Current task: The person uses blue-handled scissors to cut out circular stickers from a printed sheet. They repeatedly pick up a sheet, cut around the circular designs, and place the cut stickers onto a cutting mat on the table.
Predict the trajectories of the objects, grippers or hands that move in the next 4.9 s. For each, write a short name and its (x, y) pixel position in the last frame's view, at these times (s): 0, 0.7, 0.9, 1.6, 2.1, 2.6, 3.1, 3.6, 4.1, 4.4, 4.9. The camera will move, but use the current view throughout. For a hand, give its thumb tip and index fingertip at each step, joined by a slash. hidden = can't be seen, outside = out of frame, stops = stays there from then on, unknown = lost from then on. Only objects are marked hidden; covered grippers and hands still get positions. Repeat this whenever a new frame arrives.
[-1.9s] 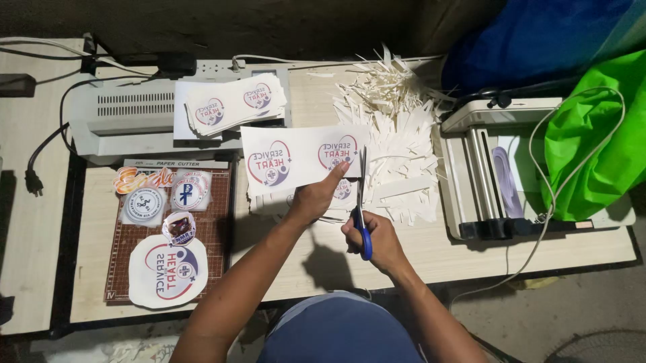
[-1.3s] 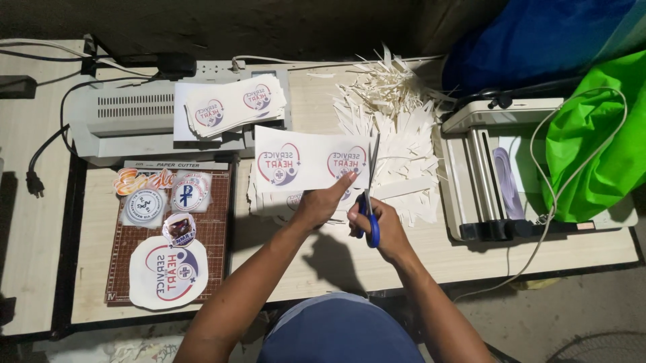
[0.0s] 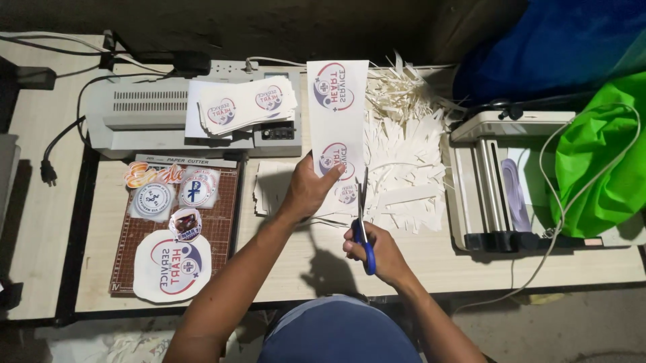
blue-handled scissors: (361, 222) (361, 216) (362, 216) (366, 205) (374, 197) (375, 199) (388, 193) (385, 200) (416, 186) (396, 194) (389, 199)
printed sheet with two heart logos: (336, 123) (338, 123) (342, 128) (346, 142) (356, 150) (358, 153) (370, 166) (345, 188) (336, 183) (264, 128) (242, 107)
left hand: (343, 167)/(340, 157) (345, 169)/(340, 157) (347, 171)/(342, 155) (351, 184)/(347, 166) (353, 195)/(351, 177) (354, 200)/(352, 184) (363, 211)/(363, 194) (345, 184)/(346, 171) (299, 189)/(299, 186) (238, 151)/(238, 148) (214, 124)/(205, 120)
right hand: (345, 244)/(347, 240) (344, 233)/(350, 241) (345, 234)/(349, 239) (347, 221)/(354, 230) (353, 212)/(354, 213) (354, 205)/(353, 213) (368, 196)/(365, 197) (366, 226)/(375, 224) (394, 195)/(396, 191) (379, 209)/(378, 208) (372, 215)/(372, 214)

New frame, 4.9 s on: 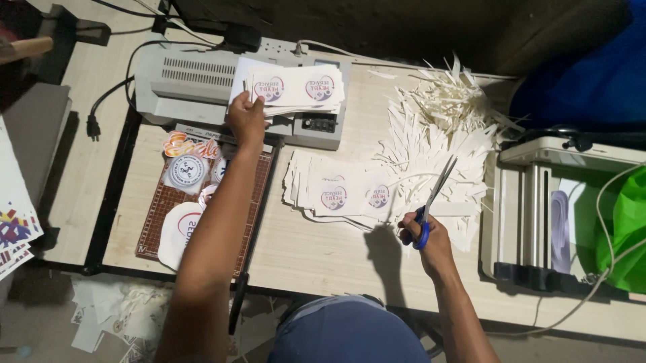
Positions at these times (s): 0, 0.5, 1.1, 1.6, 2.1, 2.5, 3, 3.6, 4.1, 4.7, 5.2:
blue-handled scissors: (427, 207) (417, 220) (420, 225) (460, 213) (442, 198) (393, 225) (390, 218) (409, 215) (448, 206) (419, 208) (387, 222)
printed sheet with two heart logos: (350, 192) (350, 192) (372, 197) (416, 205) (382, 196) (358, 166) (362, 164) (393, 171) (416, 170) (415, 146) (401, 132)
left hand: (261, 100)/(253, 95) (327, 201)/(320, 180) (338, 194)/(337, 188) (356, 179)/(358, 170) (394, 223)/(396, 206) (378, 172)/(375, 162) (383, 173)/(382, 165) (401, 190)/(401, 181) (403, 205)/(400, 194) (383, 184)/(379, 168) (376, 167)/(374, 148)
right hand: (406, 219)/(405, 218) (398, 232)/(396, 234) (399, 238)/(398, 239) (434, 219)/(436, 220) (412, 207)/(417, 211) (371, 243)/(375, 237) (369, 233)/(372, 239) (387, 226)/(388, 232) (427, 216)/(422, 218) (397, 220)/(396, 217) (367, 240)/(370, 239)

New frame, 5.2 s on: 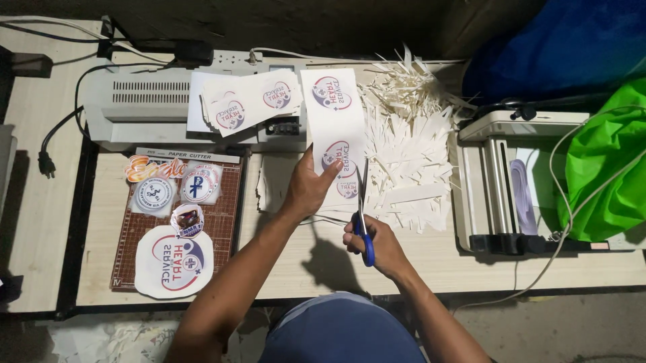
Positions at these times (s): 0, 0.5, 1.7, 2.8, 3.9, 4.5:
blue-handled scissors: (361, 215) (362, 211) (367, 206) (389, 193) (420, 183) (434, 175)
printed sheet with two heart logos: (333, 125) (335, 125) (347, 136) (368, 156) (383, 187) (358, 174)
left hand: (342, 163)/(337, 144) (342, 163)/(338, 142) (348, 179)/(340, 151) (362, 200)/(360, 174) (368, 215)/(363, 183) (335, 193)/(345, 183)
right hand: (344, 236)/(347, 234) (345, 230)/(351, 236) (348, 222)/(356, 232) (368, 198)/(363, 201) (410, 185)/(407, 194) (408, 184)/(409, 187)

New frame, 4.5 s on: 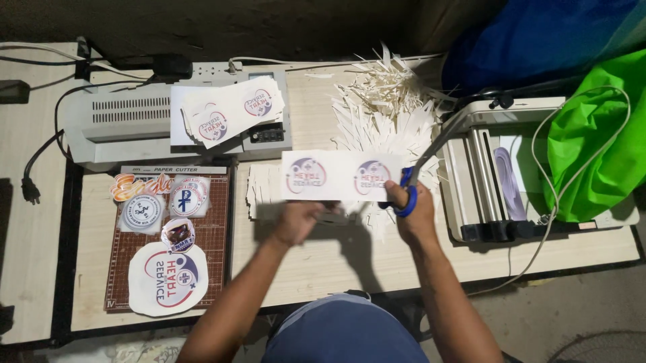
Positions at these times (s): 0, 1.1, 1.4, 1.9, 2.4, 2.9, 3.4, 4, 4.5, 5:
blue-handled scissors: (414, 171) (349, 212) (351, 213) (367, 203) (398, 188) (367, 206) (351, 216) (355, 213) (356, 207) (362, 204)
printed sheet with two heart logos: (340, 176) (291, 167) (293, 167) (315, 170) (346, 167) (325, 140) (321, 128) (330, 133) (334, 145) (340, 152)
left hand: (319, 197)/(328, 186) (331, 173)/(331, 165) (334, 174)/(334, 165) (353, 185)/(352, 183) (348, 205)/(352, 200) (334, 173)/(330, 159) (330, 167)/(323, 149) (335, 171)/(327, 148) (338, 182)/(331, 160) (342, 191)/(337, 168)
right hand: (390, 183)/(391, 185) (333, 231)/(337, 235) (333, 231)/(339, 237) (349, 217)/(355, 225) (373, 207)/(377, 204) (350, 224)/(351, 222) (336, 237)/(340, 238) (338, 232)/(342, 238) (340, 224)/(345, 231) (343, 220)/(343, 223)

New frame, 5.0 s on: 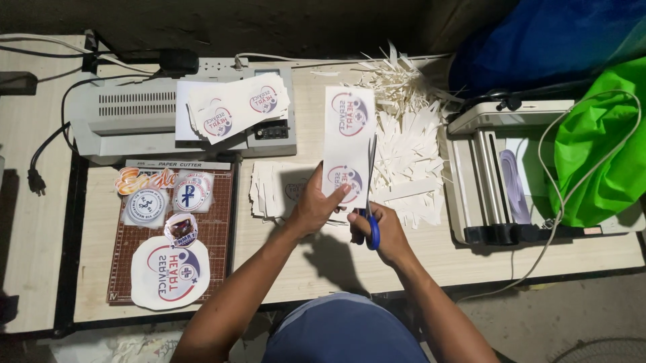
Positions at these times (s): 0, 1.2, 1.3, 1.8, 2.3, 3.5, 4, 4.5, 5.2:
blue-handled scissors: (368, 201) (382, 190) (382, 190) (427, 171) (395, 177) (378, 198) (377, 208) (377, 215) (397, 198)
printed sheet with two heart logos: (348, 147) (361, 166) (361, 166) (368, 201) (331, 186) (239, 103) stops
printed sheet with two heart logos: (296, 189) (296, 189) (296, 189) (296, 189) (296, 189) (296, 189) (296, 189) (296, 189) (322, 180)
left hand: (349, 187)/(345, 164) (357, 205)/(355, 182) (357, 204)/(355, 181) (345, 224)/(342, 195) (290, 190)/(290, 184) (225, 118)/(214, 110) (292, 190)/(287, 171) (292, 190)/(288, 175) (302, 170)/(301, 166)
right hand: (349, 216)/(349, 219) (361, 195)/(357, 198) (361, 195)/(359, 197) (398, 183)/(402, 181) (371, 190)/(373, 191) (362, 212)/(363, 215) (361, 223)/(362, 226) (361, 229)/(360, 231) (380, 205)/(378, 206)

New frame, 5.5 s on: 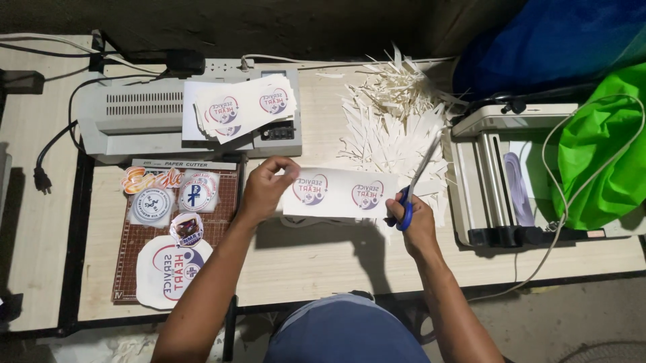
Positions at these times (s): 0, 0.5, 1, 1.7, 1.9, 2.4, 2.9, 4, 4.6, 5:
blue-handled scissors: (411, 190) (391, 187) (352, 221) (356, 214) (360, 213) (387, 205) (416, 194) (359, 216) (363, 213) (365, 209)
printed sheet with two heart logos: (340, 193) (304, 192) (269, 169) (285, 167) (296, 164) (350, 165) (375, 164) (327, 114) (334, 114) (343, 126)
left hand: (299, 176)/(299, 170) (347, 208)/(345, 194) (327, 172)/(326, 162) (339, 170)/(336, 159) (346, 170)/(343, 160) (375, 185)/(374, 178) (365, 211)/(367, 205) (337, 167)/(331, 150) (342, 166)/(337, 149) (345, 175)/(342, 160)
right hand: (387, 201)/(392, 203) (367, 202)/(370, 202) (336, 244)/(339, 237) (339, 232)/(346, 239) (342, 232)/(347, 237) (366, 219)/(371, 227) (391, 211)/(395, 207) (343, 235)/(347, 237) (345, 230)/(352, 237) (347, 229)/(352, 232)

